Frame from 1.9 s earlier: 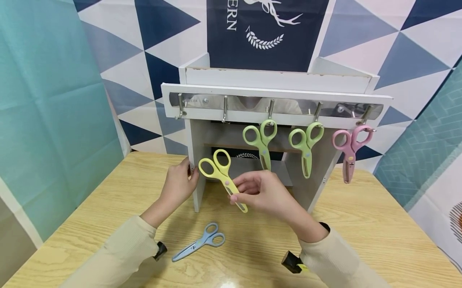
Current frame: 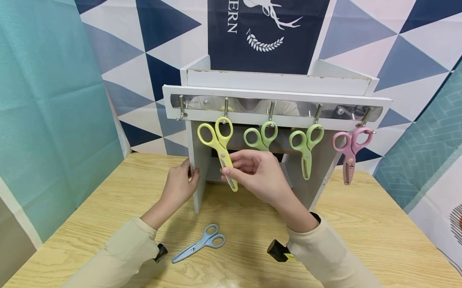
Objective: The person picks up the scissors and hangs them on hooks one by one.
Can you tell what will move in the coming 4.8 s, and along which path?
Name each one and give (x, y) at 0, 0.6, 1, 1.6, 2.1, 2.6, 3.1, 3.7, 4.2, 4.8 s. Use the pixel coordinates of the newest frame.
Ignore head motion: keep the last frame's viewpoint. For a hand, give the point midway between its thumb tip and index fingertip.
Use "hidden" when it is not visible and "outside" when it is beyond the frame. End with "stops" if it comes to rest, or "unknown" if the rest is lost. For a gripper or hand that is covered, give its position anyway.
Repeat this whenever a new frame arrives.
light blue scissors: (201, 243) (201, 243) (201, 243) (201, 243) (201, 243) (195, 248) (206, 249) (214, 247) stops
right hand: (230, 168) (231, 171) (230, 183) (213, 208) (197, 243) (192, 261) (206, 269) (225, 257) (232, 245) (232, 247)

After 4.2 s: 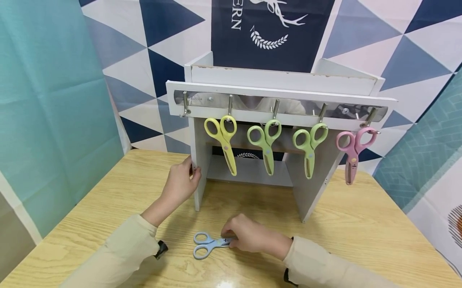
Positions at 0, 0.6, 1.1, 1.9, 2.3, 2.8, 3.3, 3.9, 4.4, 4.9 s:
light blue scissors: (217, 243) (216, 242) (215, 243) (215, 242) (218, 242) (222, 248) (223, 253) (224, 251) (221, 236) (213, 223)
right hand: (233, 243) (233, 245) (236, 244) (235, 242) (233, 246) (240, 254) (243, 258) (246, 255) (244, 242) (234, 232)

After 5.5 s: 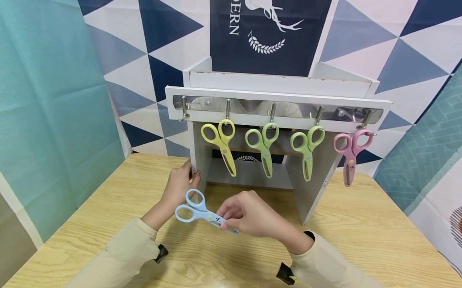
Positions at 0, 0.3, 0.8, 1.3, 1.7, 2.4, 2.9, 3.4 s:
light blue scissors: (205, 215) (203, 211) (196, 214) (193, 202) (195, 191) (186, 166) (189, 149) (187, 146)
right hand: (226, 226) (224, 221) (221, 218) (219, 208) (218, 197) (209, 176) (208, 164) (205, 161)

